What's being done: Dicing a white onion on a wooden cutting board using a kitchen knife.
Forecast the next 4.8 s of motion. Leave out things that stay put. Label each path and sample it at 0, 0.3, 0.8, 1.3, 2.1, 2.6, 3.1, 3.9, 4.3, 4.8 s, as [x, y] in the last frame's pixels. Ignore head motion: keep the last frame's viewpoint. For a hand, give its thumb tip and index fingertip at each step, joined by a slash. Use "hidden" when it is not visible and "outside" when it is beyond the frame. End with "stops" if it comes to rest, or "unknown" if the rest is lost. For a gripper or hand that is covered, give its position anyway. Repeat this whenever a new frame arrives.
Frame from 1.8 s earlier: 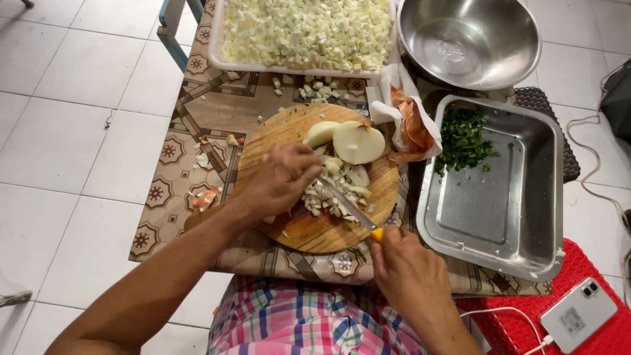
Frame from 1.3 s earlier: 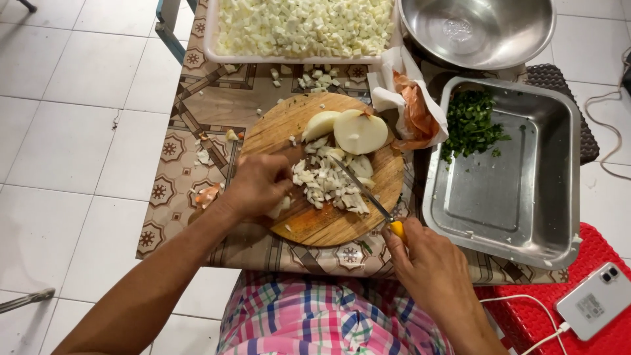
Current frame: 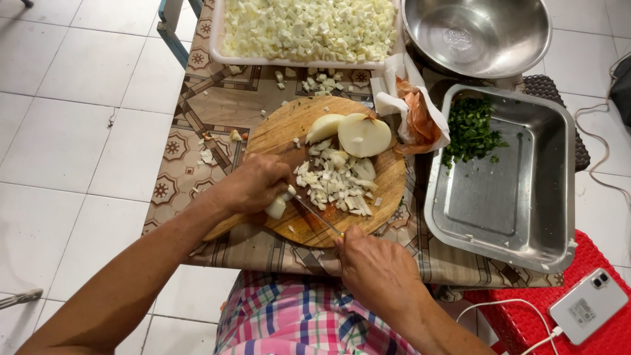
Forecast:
yellow-handled kitchen knife: [324, 221] [322, 221] [332, 223] [325, 226] [326, 222] [314, 213] [310, 221] [310, 217] [309, 217] [305, 213]
small white onion chunk: [279, 203] [279, 203] [277, 200] [279, 200] [285, 194] stops
left hand: [284, 189]/[284, 191] [282, 175]/[278, 183] [236, 145]/[246, 139] [277, 216]/[274, 193] [291, 199]/[279, 194] [286, 204]/[286, 182] [288, 202]/[288, 190] [285, 200]/[286, 188] [287, 201]/[284, 183] [287, 200]/[282, 181]
right hand: [337, 244]/[354, 260] [338, 247]/[350, 264] [342, 245]/[356, 250] [336, 250]/[347, 255] [333, 248]/[347, 262] [321, 242]/[335, 251] [315, 249]/[328, 260] [314, 246]/[327, 257] [312, 244]/[325, 260] [309, 243]/[324, 254]

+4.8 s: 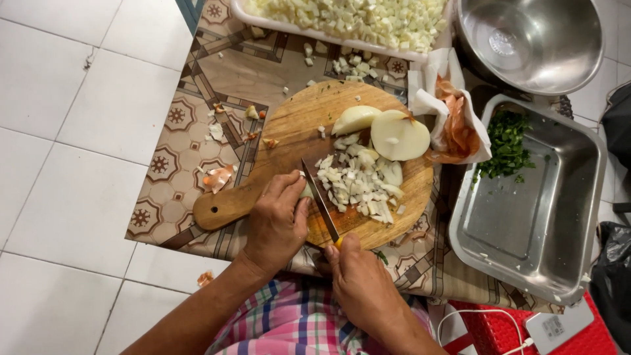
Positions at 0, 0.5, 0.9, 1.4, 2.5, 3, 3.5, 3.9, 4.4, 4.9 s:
yellow-handled kitchen knife: [324, 214] [327, 220] [343, 217] [354, 223] [350, 228] [336, 216] [340, 223] [343, 228] [330, 213] [337, 225]
left hand: [307, 197]/[305, 177] [307, 196]/[304, 176] [302, 195]/[303, 174] [314, 195]/[319, 180] [319, 198]/[320, 182] [319, 200]/[325, 191] [318, 201]/[321, 194] [317, 198]/[320, 191] [315, 199]/[318, 195] [311, 198]/[314, 198]
right hand: [326, 248]/[340, 261] [331, 252]/[338, 268] [347, 247]/[358, 266] [358, 258]/[368, 267] [355, 265]/[361, 270] [360, 248]/[350, 259] [344, 258]/[355, 270] [359, 271]/[360, 272] [356, 251]/[345, 263] [339, 262]/[350, 268]

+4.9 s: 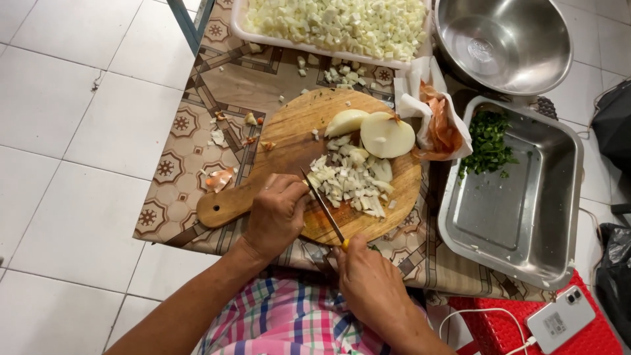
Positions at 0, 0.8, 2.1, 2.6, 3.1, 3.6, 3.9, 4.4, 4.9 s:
yellow-handled kitchen knife: [330, 218] [327, 217] [353, 229] [387, 205] [412, 220] [425, 213] [410, 215] [408, 212] [401, 208]
white onion half: [386, 135] [386, 135] [386, 135] [386, 135] [386, 135] [390, 125] [396, 125] stops
pile of diced onion: [351, 177] [351, 177] [351, 177] [351, 177] [367, 185] [368, 188] [375, 185] [365, 172] [365, 172]
left hand: [304, 193]/[307, 194] [303, 196]/[305, 193] [314, 189]/[318, 180] [351, 114]/[352, 107] [372, 161]/[386, 163] [358, 173]/[371, 171] [377, 188]/[384, 167] [355, 182]/[349, 184] [343, 154]/[343, 127]
right hand: [333, 252]/[344, 259] [331, 252]/[341, 264] [357, 264]/[365, 270] [391, 234]/[395, 248] [418, 249]/[424, 265] [430, 243]/[441, 262] [417, 243]/[427, 260] [417, 240]/[428, 257] [409, 237]/[418, 253]

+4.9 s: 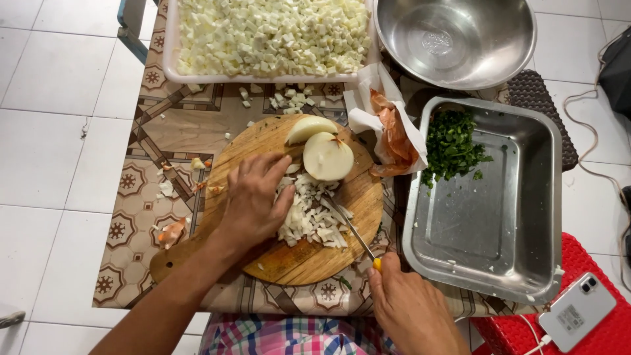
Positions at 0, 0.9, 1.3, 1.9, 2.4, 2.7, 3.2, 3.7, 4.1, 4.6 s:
yellow-handled kitchen knife: [359, 238] [356, 218] [368, 227] [370, 237] [352, 245] [350, 237] [328, 251] [329, 241] [330, 241] [336, 254]
pile of diced onion: [311, 210] [309, 209] [302, 205] [293, 203] [292, 205] [294, 215] stops
left hand: [293, 187]/[290, 158] [291, 187]/[296, 181] [325, 213]/[314, 220] [324, 214]/[322, 226] [322, 218]/[323, 227] [264, 210]/[269, 182] [285, 225]/[284, 218] [266, 235]/[269, 235] [289, 220]/[283, 211] [275, 251]/[275, 254]
right hand: [369, 270]/[382, 286] [367, 256]/[378, 268] [382, 265]/[394, 280] [383, 276]/[398, 289] [358, 278]/[370, 287] [360, 279]/[369, 289] [339, 290]/[352, 295] [342, 280]/[359, 289] [340, 282]/[356, 294] [349, 293]/[367, 304]

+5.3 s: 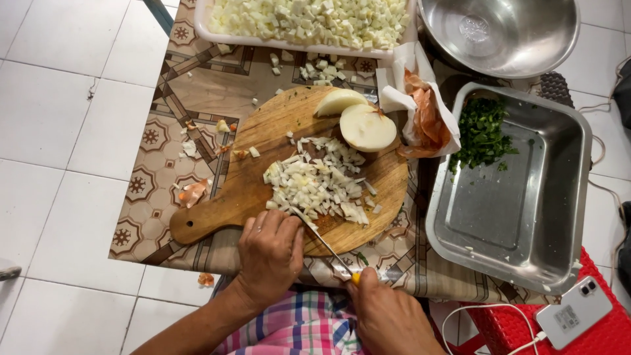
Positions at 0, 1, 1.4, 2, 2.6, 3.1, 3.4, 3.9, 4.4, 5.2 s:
yellow-handled kitchen knife: [332, 250] [329, 262] [339, 228] [304, 251] [337, 229] [321, 227] [340, 222] [316, 225] [344, 209] [357, 210]
peeled white onion wedge: [339, 102] [339, 102] [339, 102] [339, 102] [339, 102] [339, 102] [339, 102] [339, 102] [343, 98] [291, 168]
pile of diced onion: [317, 183] [317, 183] [336, 180] [344, 179] stops
left hand: [298, 227]/[298, 224] [265, 166]/[276, 158] [314, 169]/[321, 177] [271, 146]/[273, 157] [311, 149]/[325, 151] [259, 153]/[263, 164] [299, 158]/[310, 149] [279, 140]/[281, 138] [318, 113]/[346, 73] [287, 181]/[290, 163]
right hand: [347, 288]/[363, 298] [344, 293]/[357, 302] [347, 253]/[363, 260] [323, 280]/[342, 287] [349, 263]/[361, 275] [333, 262]/[351, 269] [353, 260]/[365, 266] [330, 264]/[340, 269] [356, 243]/[367, 255] [372, 252]/[386, 251]

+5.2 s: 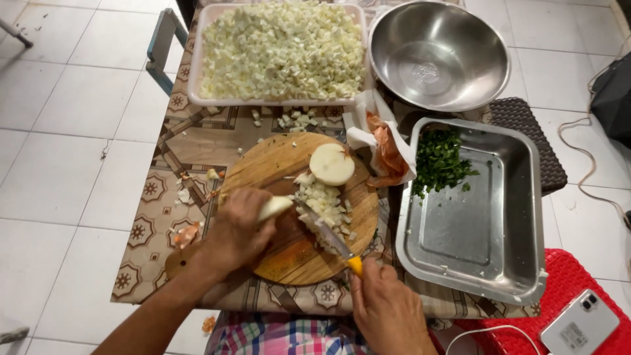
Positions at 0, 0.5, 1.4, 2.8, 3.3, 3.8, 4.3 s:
yellow-handled kitchen knife: [334, 240] [349, 231] [312, 249] [305, 256] [308, 256] [300, 247] [302, 253]
peeled white onion wedge: [275, 206] [273, 214] [268, 230] [280, 239] stops
left hand: [270, 218]/[270, 202] [279, 207]/[305, 170] [272, 231]/[263, 213] [282, 231]/[270, 225] [283, 232]/[266, 226] stops
right hand: [350, 277]/[365, 276] [365, 276]/[375, 277] [326, 285]/[338, 296] [318, 296]/[330, 305] [324, 292]/[334, 301] [307, 279]/[320, 288] [311, 287]/[323, 296]

